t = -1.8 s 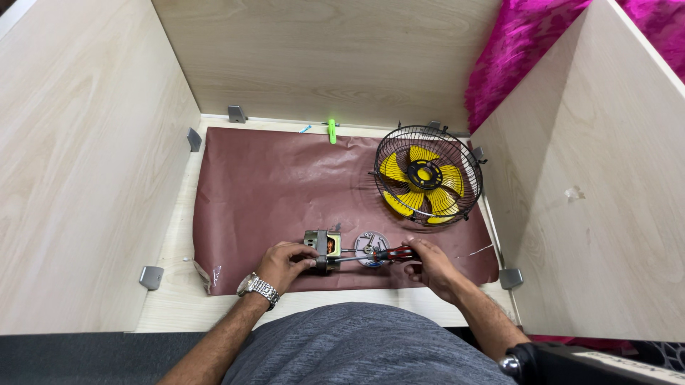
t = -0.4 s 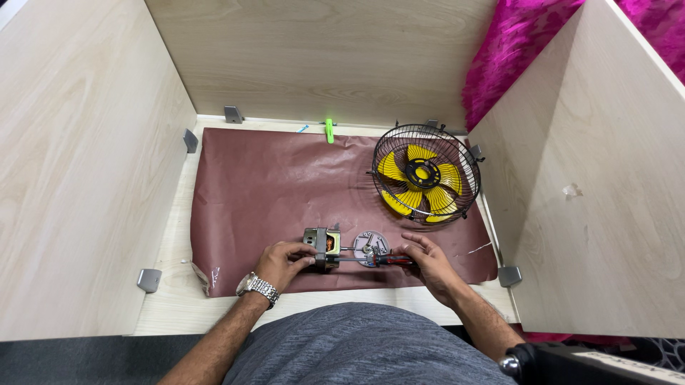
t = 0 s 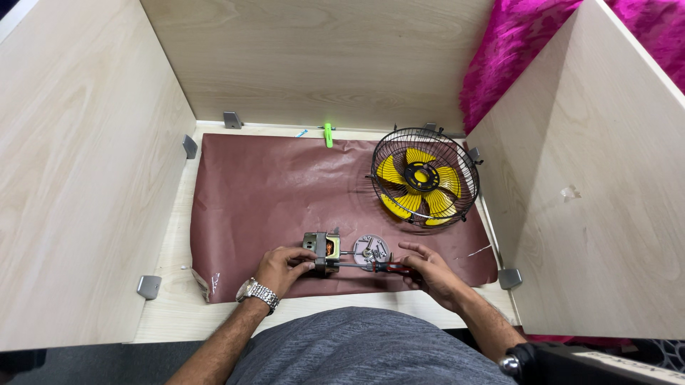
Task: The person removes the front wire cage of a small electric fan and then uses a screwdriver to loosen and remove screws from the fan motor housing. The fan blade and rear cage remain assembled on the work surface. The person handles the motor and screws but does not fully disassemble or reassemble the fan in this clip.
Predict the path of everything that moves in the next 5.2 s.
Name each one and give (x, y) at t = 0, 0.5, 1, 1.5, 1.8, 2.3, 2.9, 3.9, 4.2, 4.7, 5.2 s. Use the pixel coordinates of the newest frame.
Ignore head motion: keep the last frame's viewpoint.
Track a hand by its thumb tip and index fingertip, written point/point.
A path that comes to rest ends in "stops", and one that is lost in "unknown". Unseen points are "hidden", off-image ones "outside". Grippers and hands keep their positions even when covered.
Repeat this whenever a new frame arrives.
right hand: (405, 258)/(399, 248) (411, 239)/(403, 244) (413, 238)/(403, 229) (411, 234)/(404, 236) (408, 246)/(400, 252) (411, 247)/(403, 242) (409, 251)/(402, 242) (408, 252)/(400, 244) stops

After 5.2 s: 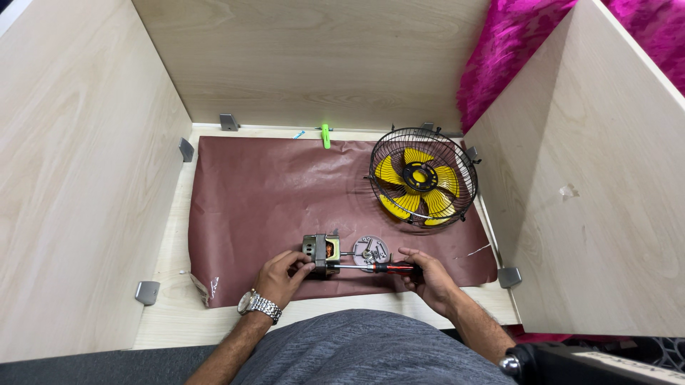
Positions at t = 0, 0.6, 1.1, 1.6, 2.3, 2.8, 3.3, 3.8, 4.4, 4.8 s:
red and black screwdriver: (380, 268) (381, 267) (381, 268) (380, 268) (380, 268) (381, 267) (381, 268) (383, 271) (414, 257) (426, 260)
right hand: (409, 257)/(400, 250) (409, 256)/(400, 249) (409, 257)/(399, 250) (409, 258)/(399, 251) (409, 258)/(399, 251) (411, 258)/(401, 250) (411, 257)/(400, 250) (411, 260)/(401, 251) (445, 258)/(437, 246) (455, 266)/(449, 260)

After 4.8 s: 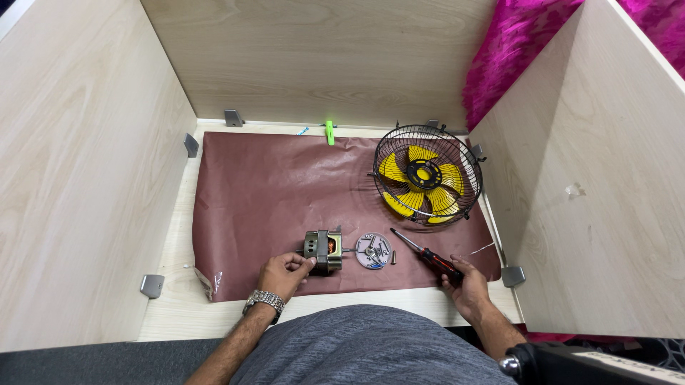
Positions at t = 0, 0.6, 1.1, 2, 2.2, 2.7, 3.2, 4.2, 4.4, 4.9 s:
red and black screwdriver: (428, 257) (432, 243) stops
long metal screw: hidden hidden hidden hidden hidden hidden hidden (338, 262) (347, 264) (381, 253)
left hand: (312, 262)/(307, 268) (312, 257)/(306, 271) (312, 258)/(307, 269) (313, 263)/(306, 270) (312, 259)/(303, 268) (309, 258)/(306, 267) (300, 250)/(312, 261) (307, 284)/(302, 279) stops
right hand: (457, 263)/(451, 257) (343, 262)/(342, 255) (326, 266)/(329, 258) (331, 272)/(333, 263) (332, 273)/(332, 265) (332, 272)/(332, 264) (336, 263)/(341, 258) (341, 267)/(343, 261) (349, 267)/(349, 264) (385, 261)/(385, 254)

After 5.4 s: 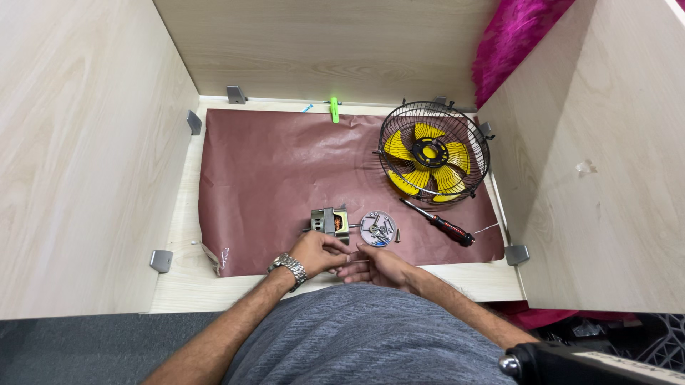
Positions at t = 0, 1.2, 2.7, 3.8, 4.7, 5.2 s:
metal fan motor: (330, 226) (332, 233) (342, 227) (350, 221) (350, 218) (347, 216)
red and black screwdriver: (438, 221) (438, 221) (444, 219) (437, 221) (411, 223) (402, 225)
left hand: (347, 258)/(346, 252) (324, 216)/(324, 212) (333, 246)/(332, 238) (338, 238)/(334, 232) (349, 241)/(336, 207) (342, 240)/(336, 201)
right hand: (363, 247)/(348, 264) (340, 250)/(351, 233) (453, 237)/(461, 225) (448, 205)/(439, 215) (441, 218)/(432, 227) (432, 221)/(420, 230)

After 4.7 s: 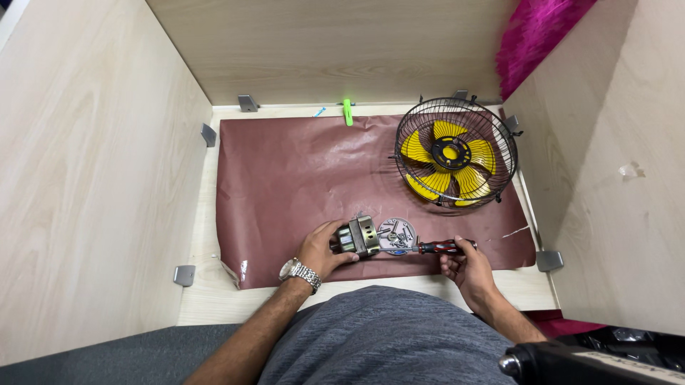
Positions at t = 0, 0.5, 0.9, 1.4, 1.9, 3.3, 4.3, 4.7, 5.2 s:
red and black screwdriver: (424, 248) (415, 249) (413, 249) (414, 250) (419, 243) (415, 247) (414, 251) (412, 259) (414, 263)
left hand: (357, 259)/(347, 221) (351, 257)/(347, 215) (351, 257)/(349, 213) (353, 257)/(350, 214) (349, 253)/(353, 215) stops
right hand: (460, 240)/(449, 249) (450, 241)/(437, 250) (451, 245)/(435, 253) (450, 243)/(438, 252) (449, 240)/(444, 246) (437, 245)/(439, 245) (445, 243)/(443, 255) (442, 254)/(442, 267) (436, 264)/(433, 260)

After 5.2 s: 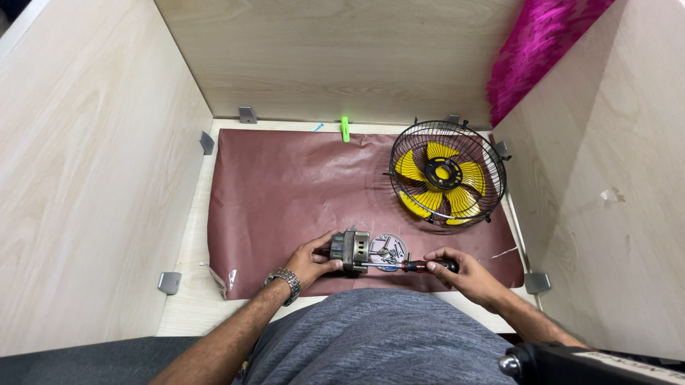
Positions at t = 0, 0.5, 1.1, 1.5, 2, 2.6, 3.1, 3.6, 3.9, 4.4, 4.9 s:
right hand: (429, 267)/(425, 264) (423, 254)/(423, 273) (421, 268)/(427, 291) (417, 278)/(418, 276) (420, 280)/(421, 272) (426, 261)/(426, 281) (437, 248)/(427, 254) (440, 255)/(428, 254) (444, 255)/(436, 245) (441, 259)/(438, 243) (436, 263)/(432, 250)

